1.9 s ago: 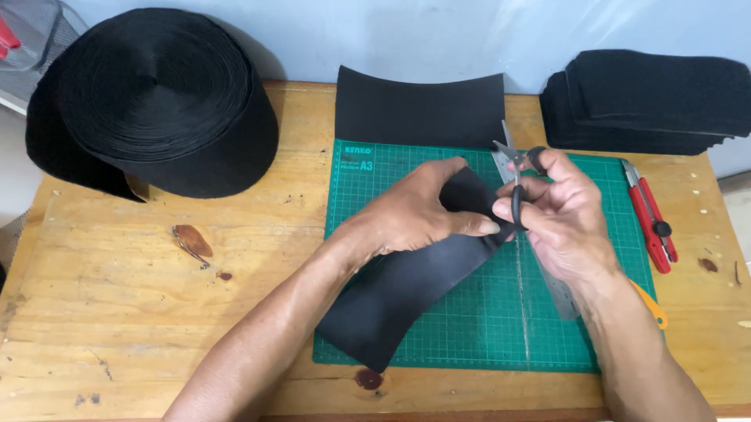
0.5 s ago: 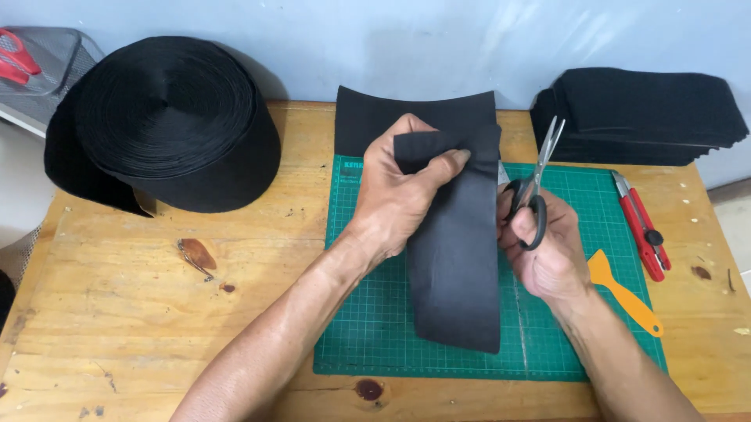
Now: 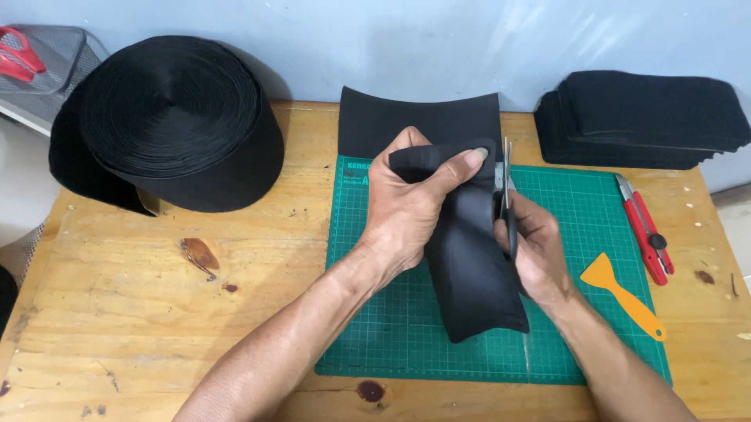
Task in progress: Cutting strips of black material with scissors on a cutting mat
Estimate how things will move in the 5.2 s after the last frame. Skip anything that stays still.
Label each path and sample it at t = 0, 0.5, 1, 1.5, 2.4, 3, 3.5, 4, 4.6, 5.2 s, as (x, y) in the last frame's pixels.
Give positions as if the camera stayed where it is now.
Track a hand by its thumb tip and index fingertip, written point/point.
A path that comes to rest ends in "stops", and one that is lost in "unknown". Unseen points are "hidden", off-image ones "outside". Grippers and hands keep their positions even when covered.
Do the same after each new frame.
black-handled scissors: (507, 197) (497, 202) (499, 206) (497, 207) (493, 207) (493, 205) (493, 206) (489, 206) (486, 209) (514, 193)
black material strip: (467, 244) (469, 245) (470, 246) (465, 246) (459, 246) (454, 244) (449, 243) (439, 240) (414, 242) (401, 283)
left hand: (475, 154)/(420, 179) (478, 158)/(419, 184) (481, 163)/(426, 187) (478, 160)/(422, 183) (476, 163)/(415, 181) (474, 163)/(420, 179) (475, 164)/(421, 177) (471, 168)/(417, 174) (465, 178)/(418, 171) (474, 260)/(462, 202)
right hand: (497, 225)/(476, 216) (482, 220)/(468, 225) (482, 225)/(464, 216) (484, 228)/(476, 242) (482, 229)/(460, 219) (483, 229)/(459, 219) (486, 231)/(475, 244) (482, 232)/(482, 251) (486, 225)/(482, 250) (486, 219)/(491, 199)

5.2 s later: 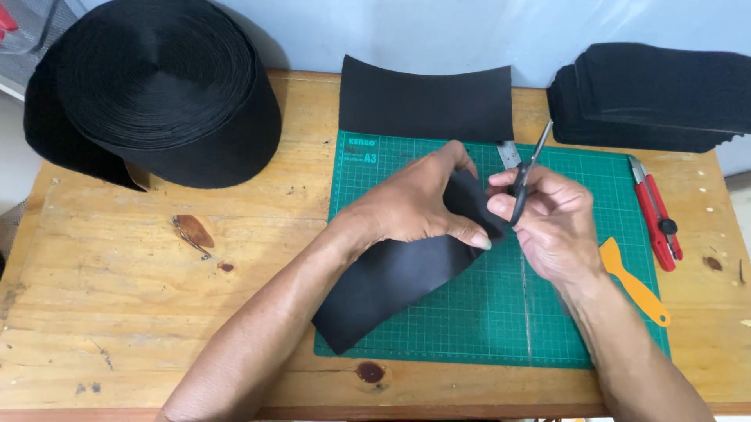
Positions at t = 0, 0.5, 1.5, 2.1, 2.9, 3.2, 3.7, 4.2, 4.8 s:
black-handled scissors: (526, 173) (531, 171) (574, 162) (560, 166) (501, 187) (499, 185) (495, 188) (491, 190) (501, 192)
black material strip: (405, 265) (419, 243) (449, 162) (387, 129) (328, 98) (330, 90) (343, 89) (355, 98) (365, 100)
left hand: (483, 243)/(471, 181) (462, 196)/(461, 160) (503, 175)/(491, 154) (510, 173)/(507, 170) (495, 135)/(477, 128) (492, 138)/(476, 127) (486, 136)/(468, 127) (493, 148)/(467, 147) (495, 154)/(478, 171)
right hand: (494, 200)/(501, 179) (497, 195)/(511, 183) (529, 182)/(553, 177) (512, 188)/(527, 180) (486, 213)/(483, 230) (485, 211)/(487, 230) (477, 210)/(482, 230) (465, 212)/(464, 233) (476, 210)/(466, 231)

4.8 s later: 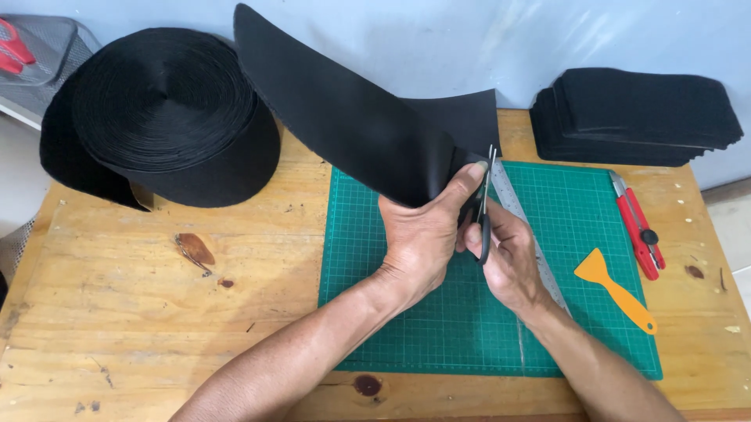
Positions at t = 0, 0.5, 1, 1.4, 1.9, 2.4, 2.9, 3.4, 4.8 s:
black material strip: (358, 123) (365, 119) (375, 113) (378, 106) (393, 99) (408, 94) (404, 92) (417, 92) (423, 92)
left hand: (479, 170)/(464, 186) (484, 169)/(471, 188) (492, 173)/(479, 187) (490, 174)/(477, 188) (489, 167)/(471, 169) (474, 168)/(459, 166) (483, 160)/(463, 156) (472, 170)/(453, 158) (450, 170)/(437, 160)
right hand: (463, 223)/(456, 243) (467, 225)/(459, 242) (473, 223)/(459, 241) (472, 226)/(463, 245) (476, 227)/(469, 243) (477, 227)/(469, 244) (475, 230)/(470, 249) stops

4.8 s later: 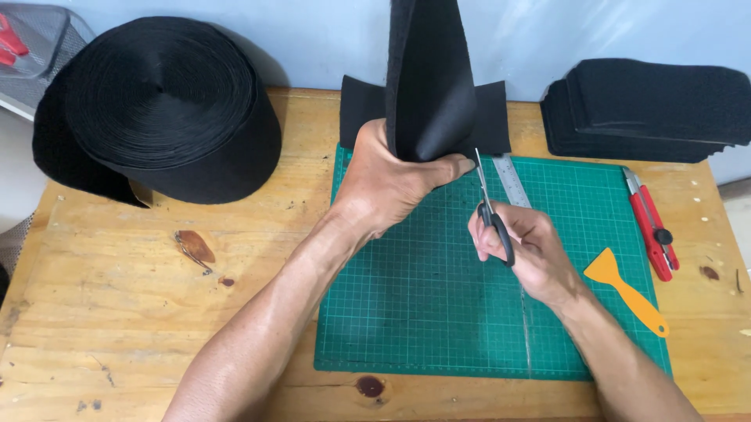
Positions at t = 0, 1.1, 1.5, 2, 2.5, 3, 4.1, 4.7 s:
black-handled scissors: (488, 206) (498, 202) (498, 205) (496, 205) (495, 205) (492, 204) (492, 212) (530, 206)
black material strip: (432, 87) (413, 87) (431, 87) (433, 89) (430, 94) (423, 94) (441, 92) (410, 83)
left hand: (459, 169)/(446, 159) (491, 160)/(473, 166) (486, 164)/(466, 162) (473, 165)/(457, 165) (485, 166)/(467, 162) (489, 164)/(471, 158) (472, 176)/(460, 163) (458, 156)/(438, 147)
right hand: (476, 232)/(475, 253) (490, 227)/(475, 247) (494, 234)/(476, 250) (496, 229)/(475, 250) (488, 228)/(469, 242) (479, 226)/(468, 243) (480, 238)/(473, 260) (556, 243)/(500, 258)

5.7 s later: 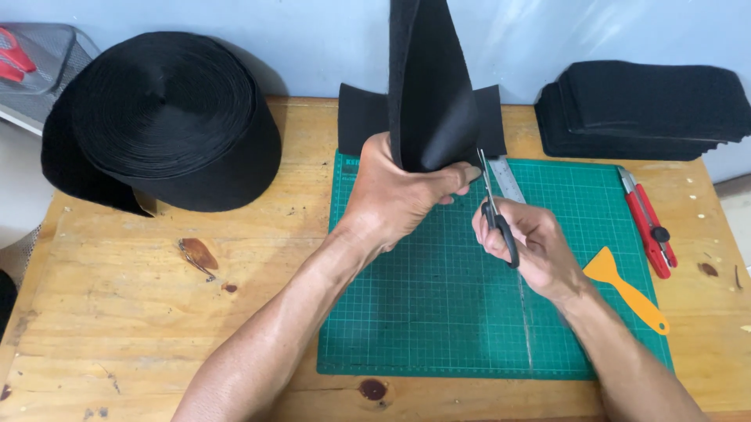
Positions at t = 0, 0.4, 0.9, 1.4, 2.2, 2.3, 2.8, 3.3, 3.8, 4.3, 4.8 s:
black-handled scissors: (493, 207) (489, 205) (487, 206) (487, 207) (518, 196) (531, 193) (587, 166) (559, 174) (506, 192) (523, 175) (482, 208)
black material strip: (432, 94) (427, 93) (426, 93) (425, 93) (334, 78) (314, 81) (411, 140) (412, 204) (417, 253) (403, 244) (404, 231)
left hand: (470, 176)/(461, 168) (466, 173)/(458, 167) (463, 174)/(457, 169) (465, 172)/(460, 167) (470, 135)/(450, 123) (474, 137)/(450, 122) (514, 199)/(507, 184) (410, 167)/(436, 133) (472, 210)/(477, 195) (461, 197)/(463, 200) (447, 161)/(455, 164)
right hand: (478, 239)/(481, 252) (471, 233)/(481, 254) (470, 231)/(480, 255) (470, 232)/(481, 255) (514, 227)/(494, 240) (517, 224)/(493, 235) (542, 193)/(577, 163) (539, 217)/(549, 177) (487, 224)/(504, 193) (494, 207)/(505, 190) (475, 238)/(472, 254)

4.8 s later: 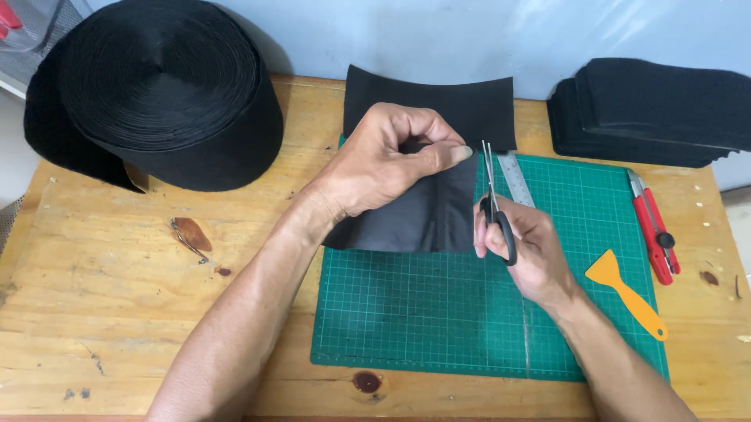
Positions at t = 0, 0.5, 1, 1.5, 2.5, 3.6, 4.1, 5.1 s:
black-handled scissors: (492, 202) (491, 199) (488, 193) (488, 197) (519, 182) (537, 172) (535, 172) (544, 175)
black material strip: (411, 220) (420, 218) (426, 221) (426, 221) (414, 258) (406, 247) stops
left hand: (461, 149)/(469, 152) (464, 145)/(470, 151) (465, 142)/(471, 146) (467, 146)/(473, 151) (482, 195)/(473, 213) (479, 200)/(458, 206) (475, 211)/(457, 221) (474, 194)/(463, 208)
right hand: (483, 231)/(478, 248) (483, 224)/(480, 252) (470, 228)/(476, 251) (470, 229)/(476, 254) (493, 212)/(518, 177) (505, 202)/(523, 182) (504, 202)/(526, 177) (508, 208)/(534, 178)

